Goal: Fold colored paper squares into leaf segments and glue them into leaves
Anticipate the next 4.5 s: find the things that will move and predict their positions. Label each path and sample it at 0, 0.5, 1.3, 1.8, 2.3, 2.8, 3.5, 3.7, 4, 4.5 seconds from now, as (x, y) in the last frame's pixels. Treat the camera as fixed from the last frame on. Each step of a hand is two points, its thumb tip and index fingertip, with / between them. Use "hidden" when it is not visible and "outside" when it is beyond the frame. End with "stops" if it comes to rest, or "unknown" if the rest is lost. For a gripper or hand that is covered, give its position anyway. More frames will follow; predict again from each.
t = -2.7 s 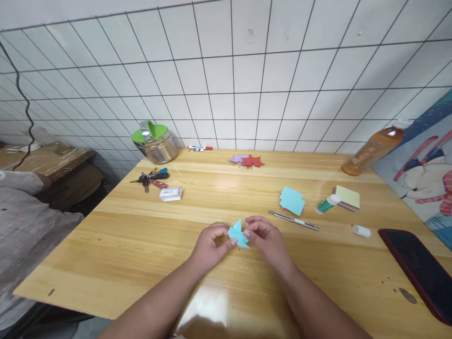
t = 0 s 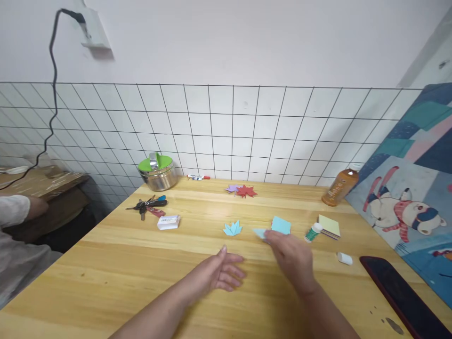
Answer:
light blue paper square: (261, 234) (239, 250) (244, 256) (244, 256) (244, 256) (243, 256) (244, 255) (243, 257) (244, 251) (236, 243)
left hand: (225, 245)/(244, 262) (235, 247)/(242, 248) (243, 259)/(248, 266) (241, 258)/(244, 269) (240, 257)/(241, 273) (241, 257)/(241, 273) (241, 259)/(241, 276) (241, 261)/(241, 276) (239, 256)/(240, 269) (234, 249)/(235, 259)
right hand: (275, 241)/(265, 236) (244, 261)/(241, 260) (246, 253)/(248, 258) (244, 253)/(244, 259) (244, 253)/(242, 259) (244, 253)/(242, 258) (245, 253)/(244, 259) (244, 254)/(243, 256) (239, 260)/(240, 262) (264, 240)/(265, 245)

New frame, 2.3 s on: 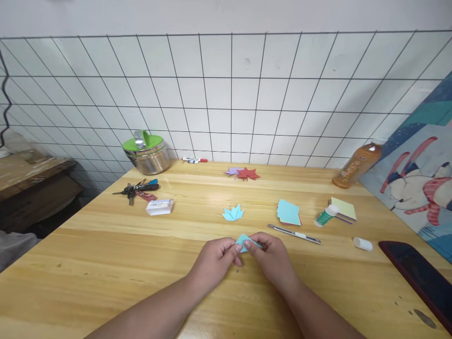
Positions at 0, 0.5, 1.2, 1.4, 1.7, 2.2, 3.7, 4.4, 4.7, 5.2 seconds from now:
light blue paper square: (244, 243) (244, 243) (245, 242) (244, 244) (244, 237) (235, 229) (247, 235) (247, 239) (244, 243) (250, 238)
left hand: (241, 244)/(242, 261) (241, 245)/(241, 262) (242, 247)/(242, 265) (242, 248)/(241, 265) (240, 243)/(241, 257) (233, 236)/(234, 246) (239, 246)/(236, 262) (237, 251)/(236, 261) stops
right hand: (245, 240)/(243, 246) (245, 240)/(242, 245) (246, 239)/(244, 247) (245, 241)/(244, 243) (239, 247)/(240, 250) (269, 225)/(270, 230) (252, 238)/(259, 247) (251, 243)/(245, 230) (251, 248)/(246, 237) (254, 236)/(254, 240)

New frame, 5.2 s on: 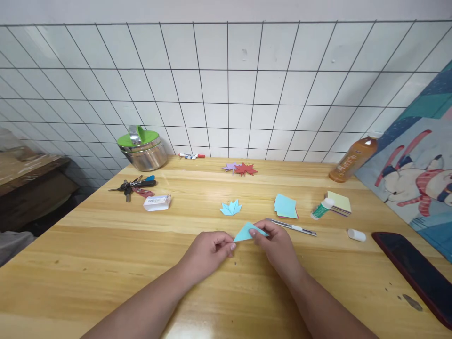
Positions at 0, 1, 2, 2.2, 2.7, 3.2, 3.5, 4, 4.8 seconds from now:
light blue paper square: (247, 232) (242, 241) (239, 248) (242, 245) (239, 243) (238, 241) (241, 236) (241, 228) (243, 227)
left hand: (235, 244)/(234, 254) (239, 244)/(237, 251) (228, 241)/(231, 235) (230, 247)/(241, 246) (233, 253)/(235, 249) (235, 253)/(233, 254) (232, 235)/(231, 238) (234, 234)/(241, 233) (238, 240)/(236, 244)
right hand: (251, 229)/(251, 233) (247, 238)/(247, 235) (253, 248)/(245, 254) (254, 249)/(243, 255) (243, 246)/(243, 247) (243, 244)/(244, 246) (245, 237)/(246, 239) (243, 238)/(243, 238) (237, 242)/(240, 228)

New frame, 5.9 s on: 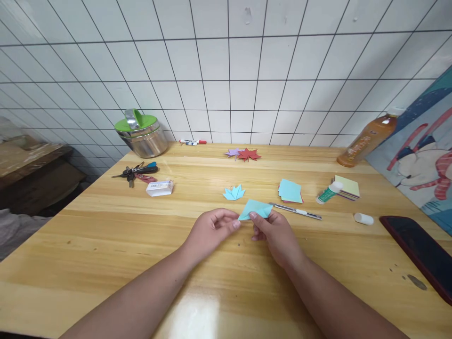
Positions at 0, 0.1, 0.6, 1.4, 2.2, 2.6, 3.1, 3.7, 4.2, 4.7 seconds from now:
light blue paper square: (256, 210) (253, 213) (257, 209) (246, 212) (244, 214) (244, 214) (243, 215) (241, 213) (247, 217) (248, 214)
left hand: (240, 222)/(240, 220) (241, 225)/(241, 224) (235, 216)/(239, 219) (240, 223)/(239, 230) (239, 223)/(237, 232) (239, 225)/(238, 231) (240, 223)/(240, 228) (237, 221)/(236, 226) (241, 225)/(239, 234) (239, 222)/(238, 227)
right hand: (251, 213)/(251, 219) (249, 216)/(250, 222) (253, 212)/(253, 219) (244, 220)/(244, 223) (244, 221)/(242, 225) (246, 219)/(243, 224) (244, 220)/(241, 224) (243, 223)/(238, 220) (244, 222)/(242, 222) (246, 221)/(246, 221)

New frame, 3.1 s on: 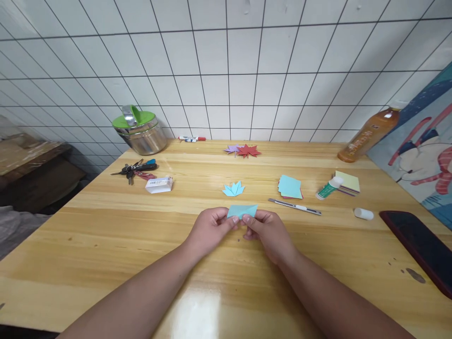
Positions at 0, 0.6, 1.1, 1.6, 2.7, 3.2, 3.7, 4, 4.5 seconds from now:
light blue paper square: (242, 211) (240, 209) (246, 213) (248, 210) (250, 204) (247, 217) (247, 222) stops
left hand: (239, 218)/(240, 224) (236, 217)/(236, 222) (240, 220)/(238, 230) (238, 218)/(237, 223) (231, 207)/(235, 206) (239, 215)/(238, 218) (237, 213)/(244, 216) (236, 214)/(242, 218) (231, 206)/(239, 221)

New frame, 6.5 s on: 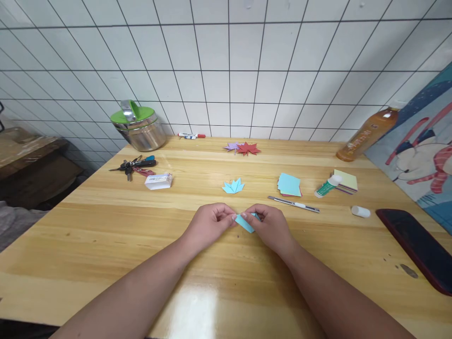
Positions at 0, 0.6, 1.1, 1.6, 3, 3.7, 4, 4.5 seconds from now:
light blue paper square: (245, 222) (244, 227) (243, 216) (247, 214) (246, 220) (245, 232) (246, 230) (245, 235)
left hand: (237, 217)/(237, 219) (237, 219)/(238, 224) (234, 212)/(234, 217) (237, 214)/(235, 220) (238, 221)/(237, 230) (243, 223)/(233, 234) (247, 226)/(240, 236) (244, 228)/(235, 241)
right hand: (243, 214)/(243, 218) (243, 217)/(242, 223) (252, 208)/(251, 203) (248, 212)/(249, 216) (247, 218)/(250, 223) (241, 219)/(240, 215) (243, 214)/(243, 218) (244, 216)/(244, 220)

